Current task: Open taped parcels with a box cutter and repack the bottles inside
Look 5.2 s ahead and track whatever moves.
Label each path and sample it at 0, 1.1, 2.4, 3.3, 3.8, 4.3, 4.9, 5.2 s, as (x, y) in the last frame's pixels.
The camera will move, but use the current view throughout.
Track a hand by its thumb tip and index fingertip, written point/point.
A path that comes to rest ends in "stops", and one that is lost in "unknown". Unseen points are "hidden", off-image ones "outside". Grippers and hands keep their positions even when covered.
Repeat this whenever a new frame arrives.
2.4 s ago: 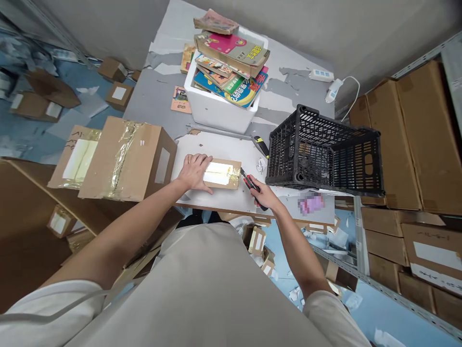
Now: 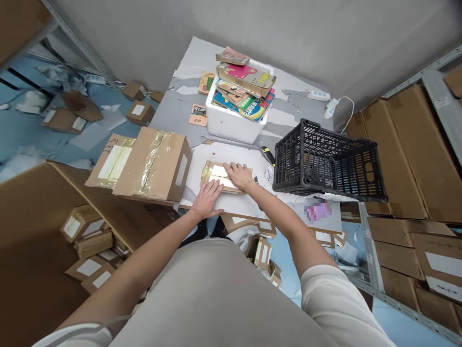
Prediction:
small taped cardboard parcel: (224, 178) (229, 173) (230, 175) (229, 179) (231, 179) (228, 167) (230, 143) (230, 143)
green and white product box: hidden (222, 169) (222, 169) (211, 170) (217, 167) (194, 109) (224, 192) (224, 193)
left hand: (224, 210)/(224, 185) (212, 193)/(215, 166) (223, 184)/(220, 184) (214, 197)/(206, 164) (214, 195)/(204, 164) (220, 179)/(208, 151) (218, 193)/(217, 170) (229, 202)/(225, 178)
right hand: (227, 177)/(225, 164) (230, 176)/(226, 170) (235, 182)/(234, 182) (234, 177)/(232, 173) (212, 179)/(208, 177) (246, 163)/(251, 155) (231, 200)/(233, 192) (227, 203)/(229, 185)

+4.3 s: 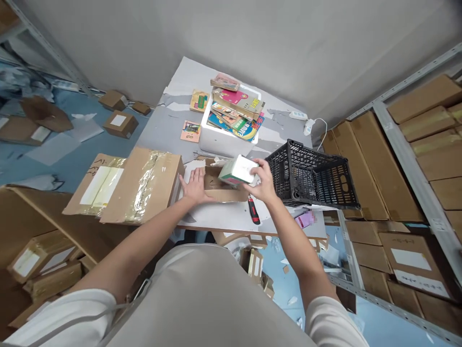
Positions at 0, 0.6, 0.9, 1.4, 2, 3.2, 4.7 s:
small taped cardboard parcel: (222, 183) (224, 159) stops
green and white product box: (239, 173) (236, 219) (235, 219) (244, 225) (253, 227) (213, 226) (229, 208)
left hand: (216, 197)/(203, 169) (216, 212)/(215, 188) (227, 220)/(222, 196) (226, 217)/(223, 194) (233, 222)/(230, 199) (225, 218)/(227, 200) (224, 213)/(225, 199)
right hand: (245, 183)/(250, 177) (229, 218)/(230, 210) (225, 222)/(227, 203) (228, 233)/(228, 230) (235, 219)/(235, 209) (227, 216)/(231, 203) (232, 211)/(232, 200)

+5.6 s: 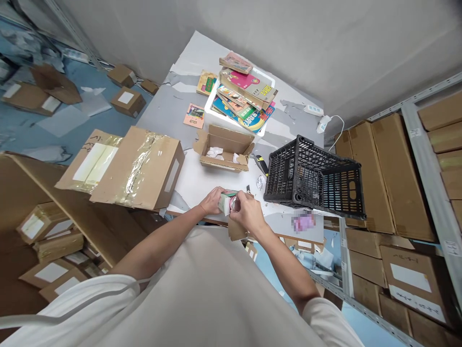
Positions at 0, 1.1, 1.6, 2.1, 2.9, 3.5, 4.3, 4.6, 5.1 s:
green and white product box: (230, 204) (226, 196) (230, 198) (232, 193) (225, 194) (225, 211) stops
pink bottle with silver cap: (235, 204) (225, 193) (229, 194) (232, 189) (247, 181) (245, 174) (250, 173) (250, 182) (245, 182)
left hand: (225, 207)/(228, 194) (223, 198)/(220, 196) (224, 201)/(222, 198) (226, 196)/(221, 192) (226, 205)/(221, 176) (222, 180)/(232, 180) (228, 194)/(228, 180) (220, 196)/(227, 189) (212, 190)/(228, 188)
right hand: (236, 210)/(236, 201) (226, 199)/(226, 187) (229, 201)/(231, 188) (230, 196)/(234, 184) (259, 183)/(261, 165) (277, 155)/(271, 140) (274, 161)/(276, 145) (283, 176)/(272, 145) (273, 172)/(266, 150)

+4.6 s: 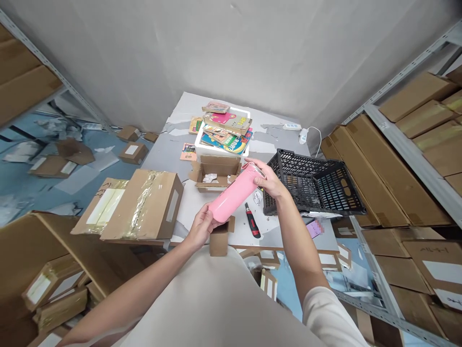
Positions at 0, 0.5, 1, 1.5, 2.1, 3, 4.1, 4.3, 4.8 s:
green and white product box: (220, 227) (220, 227) (216, 222) (219, 213) (218, 212) (218, 212) (320, 177) (301, 193) (291, 195)
pink bottle with silver cap: (235, 194) (232, 195) (237, 213) (221, 212) (218, 211) hidden hidden hidden hidden
left hand: (211, 210)/(219, 205) (204, 207)/(221, 205) (220, 229)/(220, 210) (221, 224)/(218, 205) (215, 222)/(210, 203) (215, 221)/(216, 205) (210, 210)/(208, 202) (211, 215)/(209, 207) (210, 212)/(209, 207)
right hand: (254, 180)/(245, 159) (247, 180)/(242, 165) (251, 209)/(256, 192) (217, 226)/(219, 204) (223, 225)/(229, 204) (223, 207)/(221, 202) (323, 183)/(346, 181) (300, 189)/(313, 189) (287, 193)/(294, 195)

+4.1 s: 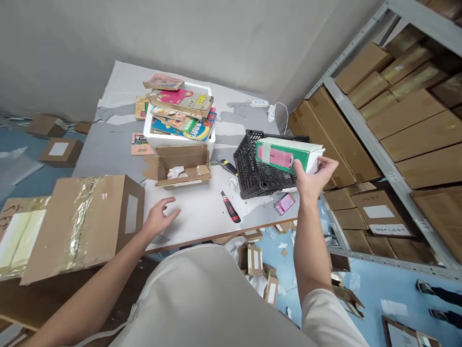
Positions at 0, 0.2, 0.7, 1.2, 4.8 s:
small taped cardboard parcel: (183, 166) (183, 166) (183, 166) (181, 167) (229, 201)
green and white product box: (289, 156) (273, 173) (264, 176) (224, 129) (224, 129)
black plastic crate: (274, 171) (274, 171) (274, 171) (278, 162) (251, 133)
left hand: (179, 209)/(176, 200) (182, 214)/(178, 206) (180, 211)/(178, 206) (178, 186)/(181, 181) unknown
right hand: (292, 163)/(312, 158) (272, 170)/(284, 168) (260, 175)/(266, 176) (289, 180)/(295, 177) (251, 236)/(253, 228)

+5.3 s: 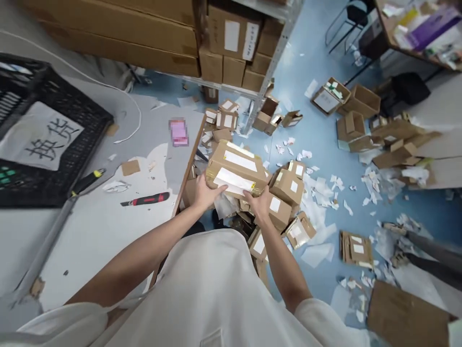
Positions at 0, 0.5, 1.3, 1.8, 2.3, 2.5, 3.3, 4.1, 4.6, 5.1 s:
small taped cardboard parcel: (236, 171) (240, 194) (263, 195) (256, 187) (256, 187) (256, 187) (256, 187) hidden hidden hidden
large taped cardboard parcel: outside outside outside outside outside outside outside outside outside (78, 266)
crumpled white paper scrap: (115, 187) (115, 187) (115, 187) (115, 187) (122, 189) (127, 178) hidden hidden hidden hidden
right hand: (246, 192)/(259, 184) (255, 204)/(257, 194) (278, 203)/(279, 195) (245, 196)/(245, 184) (149, 196)/(143, 187) (144, 190)/(146, 173) (232, 198)/(234, 188) outside (31, 308)/(33, 297) (108, 243)/(112, 225)

